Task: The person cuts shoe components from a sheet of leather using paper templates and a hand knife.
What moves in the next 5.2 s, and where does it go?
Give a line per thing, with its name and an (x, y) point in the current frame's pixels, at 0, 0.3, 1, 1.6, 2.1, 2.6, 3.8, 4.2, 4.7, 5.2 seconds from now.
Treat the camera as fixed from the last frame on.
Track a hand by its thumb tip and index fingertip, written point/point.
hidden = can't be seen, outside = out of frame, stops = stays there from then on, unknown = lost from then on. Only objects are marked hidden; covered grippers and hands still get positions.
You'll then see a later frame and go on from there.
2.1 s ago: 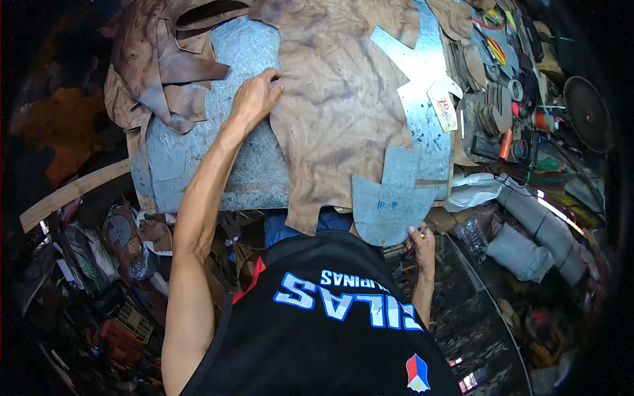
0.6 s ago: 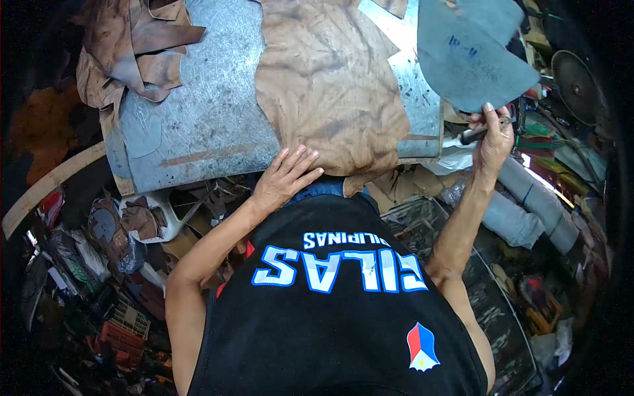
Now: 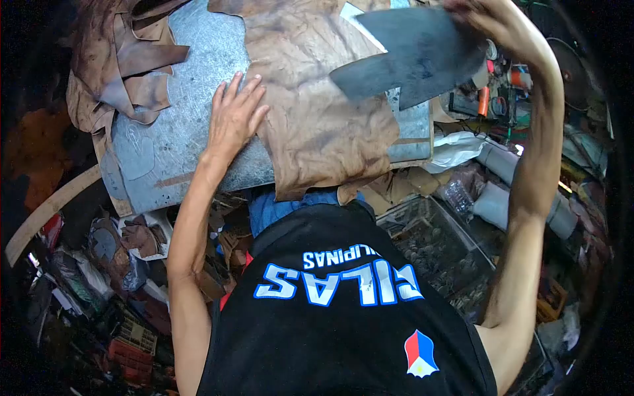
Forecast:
blue-gray shoe template marked 10-11: (421, 54) (321, 43) (320, 55) (310, 52) (315, 54) (322, 59) (305, 53) (307, 56) (290, 50) (290, 50)
hand knife with dark handle: hidden hidden hidden (376, 97) (373, 97) (372, 108) (372, 104) (337, 93) (281, 81) (248, 79)
left hand: (264, 106)/(261, 87) (253, 89)/(242, 64) (280, 108)/(258, 64) (276, 107)/(252, 65) (278, 109)/(256, 70) (277, 117)/(258, 76) (278, 117)/(259, 80) (279, 110)/(271, 82) (258, 63)/(265, 55) (253, 70)/(266, 52)
right hand: (466, 18)/(451, 1) outside (360, 97)/(366, 80) (361, 97)/(365, 72) (360, 97)/(363, 74) (359, 106)/(362, 85) (359, 103)/(362, 80) (377, 86)/(381, 74) (303, 91)/(288, 77) (265, 86)/(253, 76)

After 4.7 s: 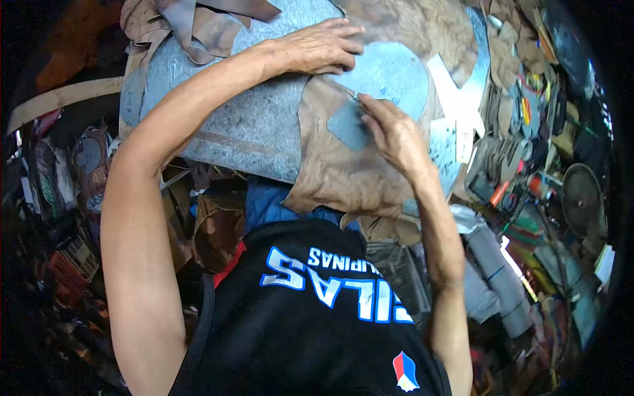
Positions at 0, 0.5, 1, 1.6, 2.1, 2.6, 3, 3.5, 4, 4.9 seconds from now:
hand knife with dark handle: (356, 97) (325, 76) (335, 84) (359, 96) (366, 100) (357, 96) (353, 112) (350, 110) (337, 117) (324, 143)
left hand: (339, 66)/(349, 62) (330, 70)/(350, 60) (324, 73)/(348, 63) (333, 80)/(340, 72) (347, 97)/(349, 74) (351, 97)/(353, 75) (351, 85)/(355, 76) (352, 84)/(355, 75) (352, 85)/(356, 75) (353, 97)/(357, 74)
right hand: (370, 118)/(363, 98) (338, 93)/(331, 77) (348, 95)/(341, 81) (374, 105)/(366, 94) (380, 106)/(372, 98) (370, 103)/(369, 100) (348, 117)/(358, 109) (349, 112)/(358, 105) (336, 121)/(344, 117) (324, 146)/(332, 138)

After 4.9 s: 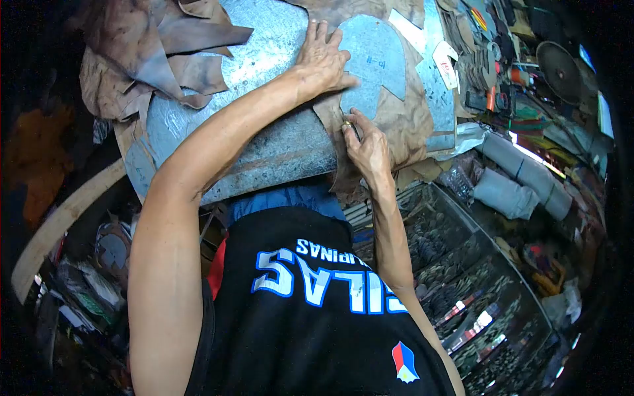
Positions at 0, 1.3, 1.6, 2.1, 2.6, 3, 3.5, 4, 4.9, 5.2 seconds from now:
hand knife with dark handle: (348, 125) (381, 123) (386, 123) (386, 118) (387, 110) (387, 100) (391, 82) (400, 84) (392, 90) (412, 105)
left hand: (349, 76)/(342, 55) (362, 103)/(343, 47) stops
right hand: (350, 127)/(351, 117) (389, 126)/(379, 117) (394, 125)/(386, 118) (401, 117)/(389, 113) (396, 104)/(385, 104) (395, 93)/(385, 94) (398, 79)/(387, 77) (411, 86)/(401, 82) (404, 98)/(397, 89) (419, 111)/(413, 102)

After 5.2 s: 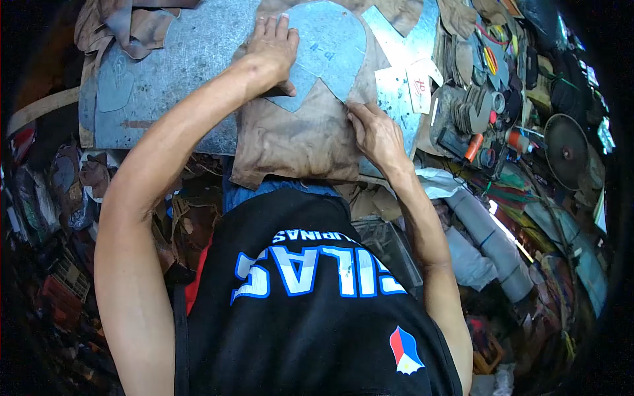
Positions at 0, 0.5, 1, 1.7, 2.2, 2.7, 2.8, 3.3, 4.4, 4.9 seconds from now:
hand knife with dark handle: (349, 108) (356, 116) (273, 23) (252, 31) (255, 28) (290, 5) (296, 2) outside (343, 0) (361, 17)
left hand: (289, 90)/(291, 28) (289, 91)/(293, 29) (286, 71)/(288, 44) (294, 71)/(288, 47) (281, 75)/(287, 48) (280, 76)/(287, 47) (278, 73)/(287, 46) (282, 88)/(289, 46) (284, 89)/(291, 46) (282, 85)/(298, 44)
right hand: (355, 117)/(352, 105) (364, 125)/(362, 115) (283, 18)/(276, 12) (260, 26)/(252, 25) (263, 24)/(254, 24) (295, 2)/(289, 1) outside outside (350, 0)/outside (369, 19)/(366, 14)

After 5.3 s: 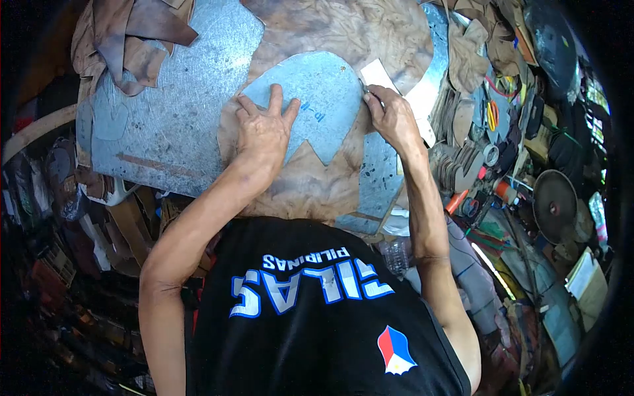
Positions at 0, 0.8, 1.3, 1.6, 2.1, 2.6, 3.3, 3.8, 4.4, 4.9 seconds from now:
blue-gray shoe template marked 10-11: (307, 101) (307, 101) (307, 101) (307, 101) (298, 101) (303, 98) (389, 143) (387, 143) (383, 139) (382, 134)
hand knife with dark handle: (367, 92) (344, 178) (308, 218) (313, 218) (330, 181) (335, 178) (352, 198) (348, 197) (355, 193) (402, 171)
brown leather shoe cutout: hidden hidden hidden hidden hidden hidden (303, 77) (176, 20) (117, 145) (117, 145)
left hand: (270, 146)/(293, 100) (272, 131)/(295, 101) (278, 147)/(297, 99) (275, 152)/(293, 102) (254, 126)/(239, 82) (260, 92)/(251, 65) (266, 73)/(272, 61) (116, 8)/outside (73, 94)/(83, 65) (112, 180)/(123, 179)
right hand: (370, 96)/(370, 89) (352, 140)/(355, 137) (322, 186)/(326, 185) (325, 191)/(326, 189) (330, 155)/(326, 155) (347, 152)/(344, 150) (375, 181)/(374, 182) (377, 180)/(373, 183) (379, 177)/(372, 182) (396, 170)/(409, 165)

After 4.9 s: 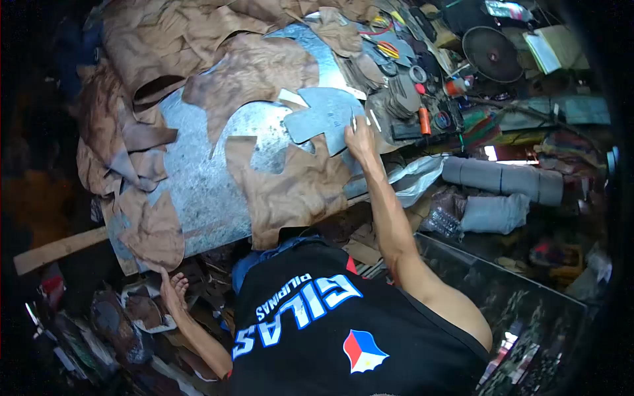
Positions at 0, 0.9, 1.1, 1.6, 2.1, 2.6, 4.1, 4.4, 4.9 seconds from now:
hand knife with dark handle: (355, 123) hidden hidden hidden hidden hidden (368, 125) (368, 125) hidden
brown leather shoe cutout: (152, 228) (162, 212) (188, 202) (191, 201) (181, 227) (184, 229) (202, 239) (188, 235) (206, 237)
brown leather shoe cutout: (337, 32) (334, 25) (319, 19) (229, 73) (203, 182) (193, 191) (190, 201) stops
left hand: (160, 269)/(170, 271) (178, 248)/(173, 243) (197, 242)/(196, 237) (185, 240)/(176, 233) (172, 239)/(157, 236) (160, 218)/(149, 208) (157, 201)/(141, 190) (158, 198)/(146, 186) (144, 194)/(139, 188)
right hand: (349, 125)/(356, 117) (326, 46)/(334, 48) (321, 37)/(326, 37) (247, 82)/(247, 82) (241, 179)/(242, 163) (227, 165)/(228, 164) (220, 175)/(219, 162) (222, 184)/(219, 176) (366, 117)/(369, 114)

